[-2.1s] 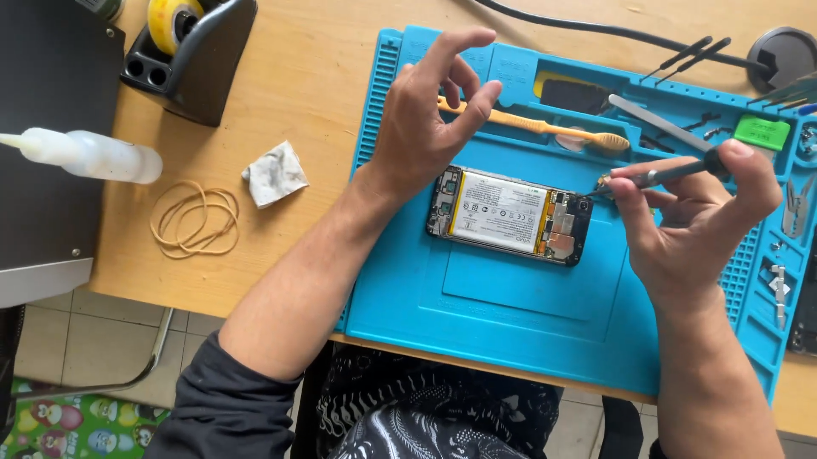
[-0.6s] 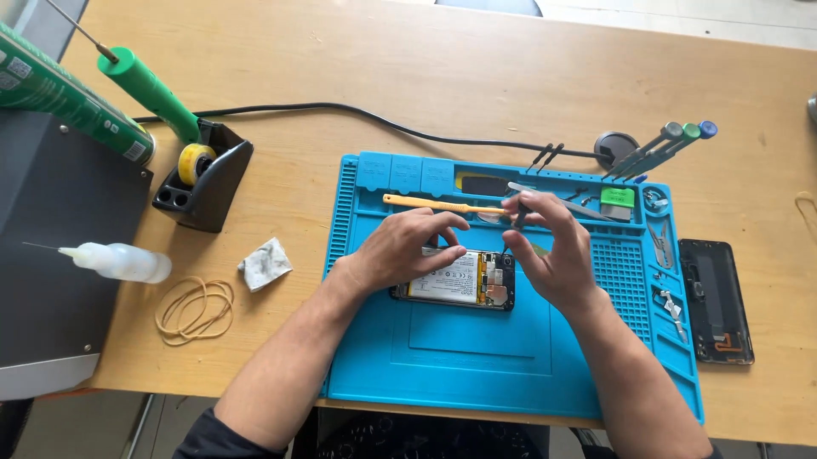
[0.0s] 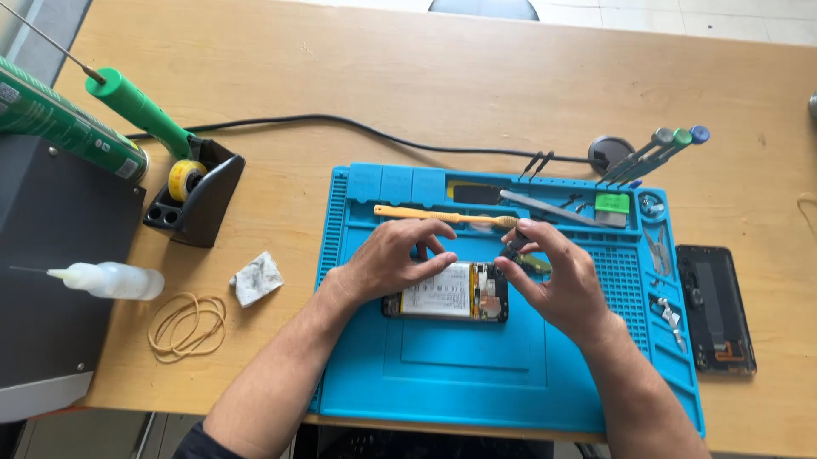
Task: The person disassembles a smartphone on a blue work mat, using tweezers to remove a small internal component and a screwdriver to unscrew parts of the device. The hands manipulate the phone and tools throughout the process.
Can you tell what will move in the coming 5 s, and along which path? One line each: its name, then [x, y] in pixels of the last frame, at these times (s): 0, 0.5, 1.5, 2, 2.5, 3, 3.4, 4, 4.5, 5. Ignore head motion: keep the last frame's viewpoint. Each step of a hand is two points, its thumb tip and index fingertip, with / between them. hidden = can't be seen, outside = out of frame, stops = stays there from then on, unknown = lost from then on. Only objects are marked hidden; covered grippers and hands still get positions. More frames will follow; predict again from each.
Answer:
right hand: [501, 264]/[519, 219] [508, 254]/[528, 212] [505, 259]/[537, 215] [502, 259]/[533, 228] [511, 252]/[550, 210] [508, 256]/[544, 214] [511, 252]/[550, 210] [512, 255]/[544, 215] stops

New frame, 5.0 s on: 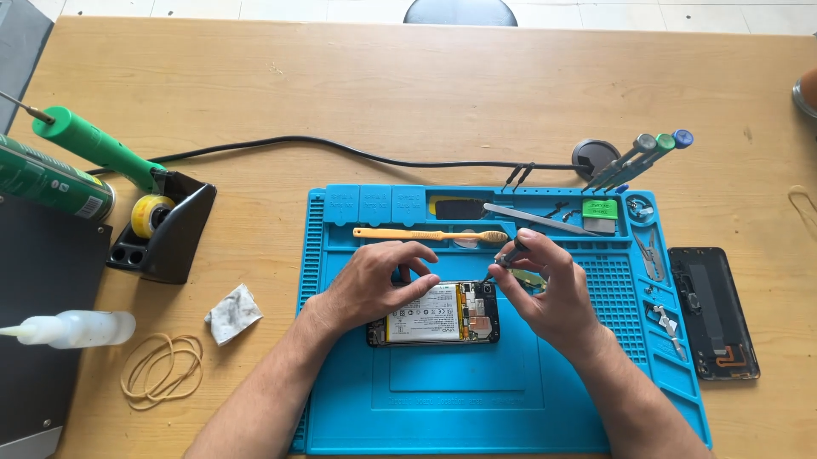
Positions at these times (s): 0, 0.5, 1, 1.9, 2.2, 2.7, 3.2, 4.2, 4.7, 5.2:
left hand: [434, 282]/[440, 265] [436, 282]/[441, 264] [434, 280]/[440, 264] [435, 279]/[440, 264] [437, 278]/[432, 264] [433, 276]/[429, 265] [438, 262]/[436, 230] [504, 275]/[518, 244] [502, 277]/[518, 245] [498, 279]/[516, 243]
right hand: [495, 274]/[523, 230] [493, 273]/[526, 234] [496, 271]/[528, 230] [495, 270]/[528, 227] [497, 269]/[527, 239] [486, 272]/[522, 245] [495, 269]/[524, 232] outside outside outside

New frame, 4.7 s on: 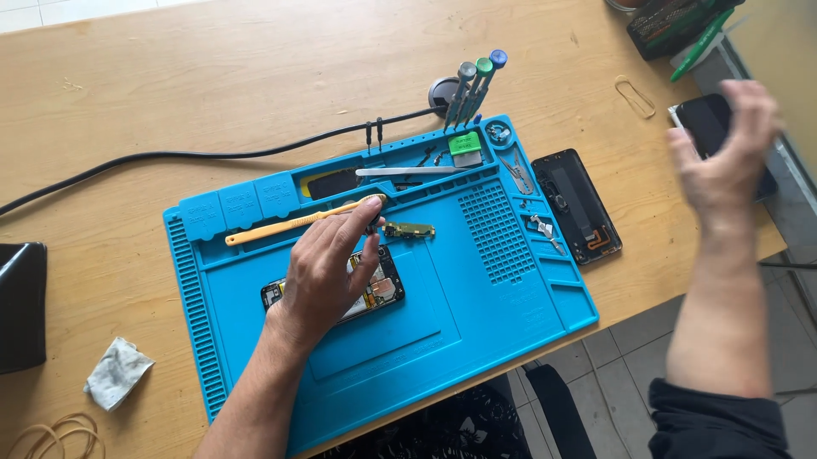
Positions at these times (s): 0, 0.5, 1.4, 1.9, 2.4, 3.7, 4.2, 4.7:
left hand: [379, 239]/[376, 204] [376, 241]/[370, 203] [373, 238]/[353, 190] [367, 238]/[346, 190] [200, 188]/[193, 201] [215, 196]/[202, 201] stops
right hand: [676, 132]/[721, 87] [697, 149]/[737, 113] [366, 231]/[354, 204] [366, 240]/[373, 207] [370, 230]/[382, 199] [366, 225]/[383, 201] [366, 223]/[371, 206] [360, 239]/[381, 205]

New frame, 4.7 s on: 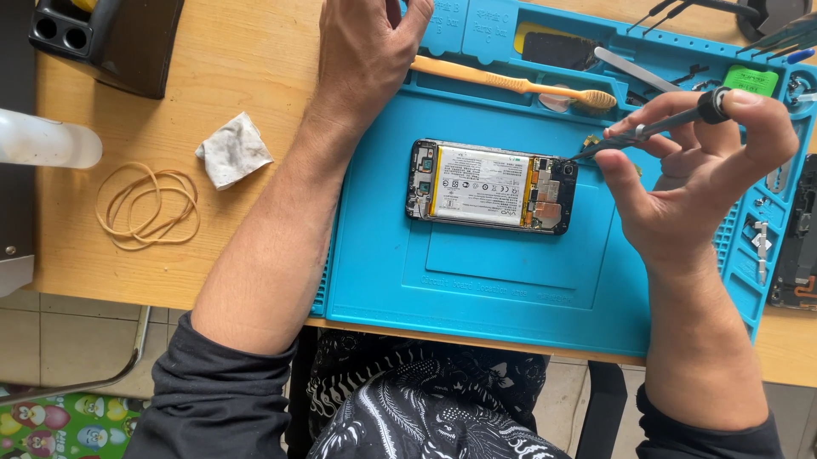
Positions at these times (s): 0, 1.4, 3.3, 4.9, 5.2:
dark gray precision screwdriver with black cap: [651, 129] [652, 133] [575, 171] [573, 157] [627, 133]
right hand: [601, 147]/[713, 116] [624, 189]/[726, 116] [573, 184]/[590, 176] [577, 156]/[594, 128] [631, 139]/[663, 120]

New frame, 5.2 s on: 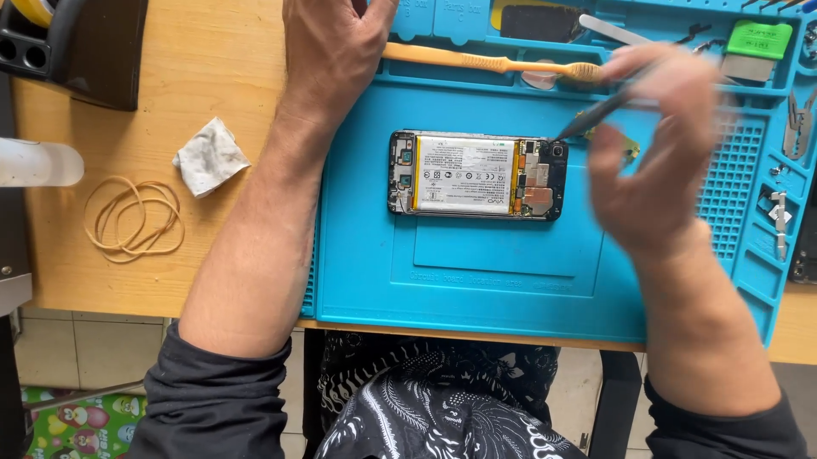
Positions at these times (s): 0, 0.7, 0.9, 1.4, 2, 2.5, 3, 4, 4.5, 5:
dark gray precision screwdriver with black cap: [604, 108] [624, 103] [641, 89] [621, 95] [645, 80] outside outside outside outside outside
small green-gold circuit board: [613, 139] [613, 139] [613, 139] [613, 139] [613, 139] [613, 139] [613, 139] [613, 139] [603, 126] [748, 194]
right hand: [611, 114]/[638, 91] [635, 106]/[654, 87] [618, 110]/[704, 46] [624, 113]/[671, 75] [613, 110]/[727, 29] outside outside outside [605, 143]/[625, 128] [749, 200]/outside

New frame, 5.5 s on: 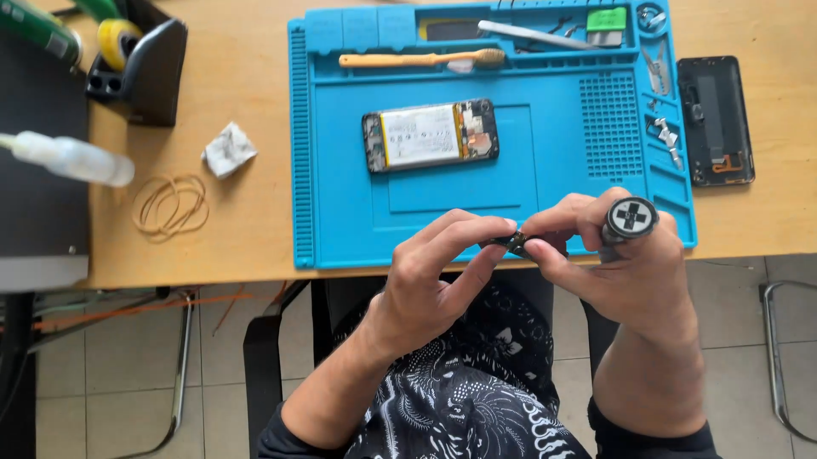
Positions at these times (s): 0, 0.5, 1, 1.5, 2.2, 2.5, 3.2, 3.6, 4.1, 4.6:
dark gray precision screwdriver with black cap: [615, 236] [645, 423] [634, 431] [679, 345] [605, 367] [594, 359] [596, 358] [579, 349] [573, 356] [761, 284]
small green-gold circuit board: [513, 241] [514, 395] [521, 440] [562, 341] [539, 364] [516, 358] [518, 365] [516, 369] [509, 388] [643, 264]
left hand: [499, 253]/[509, 230] [474, 427]/[476, 402] outside [447, 432]/[458, 378] [517, 373]/[506, 375] [469, 345]/[472, 350] [491, 384]/[483, 386] [494, 387]/[464, 396] [481, 382]/[455, 399] [509, 296]/[481, 315]
right hand: [531, 246]/[597, 249] [527, 399]/[595, 415] [533, 440]/[595, 437] [587, 361]/[647, 363] [532, 369]/[587, 381] [526, 368]/[575, 376] [522, 360]/[566, 383] [524, 360]/[560, 379] [519, 368]/[555, 381] [686, 265]/[721, 289]

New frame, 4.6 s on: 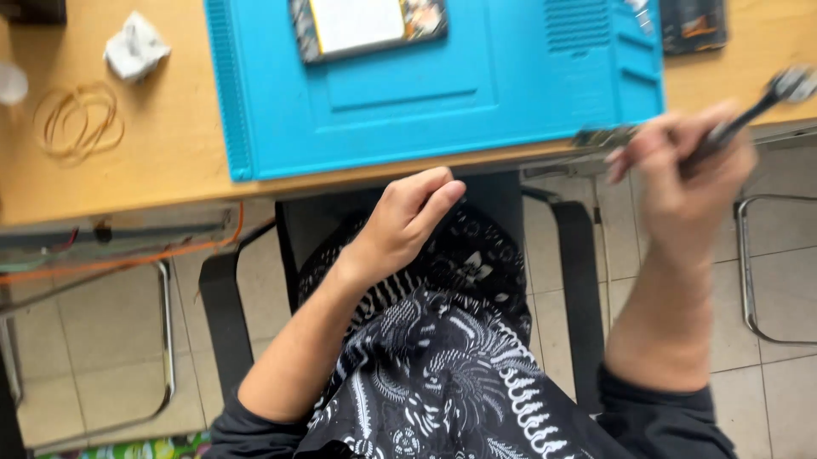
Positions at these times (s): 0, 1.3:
dark gray precision screwdriver with black cap: [728, 131] outside
small green-gold circuit board: [605, 136] outside
left hand: [460, 180]/[433, 207] outside
right hand: [650, 127]/[686, 146] outside

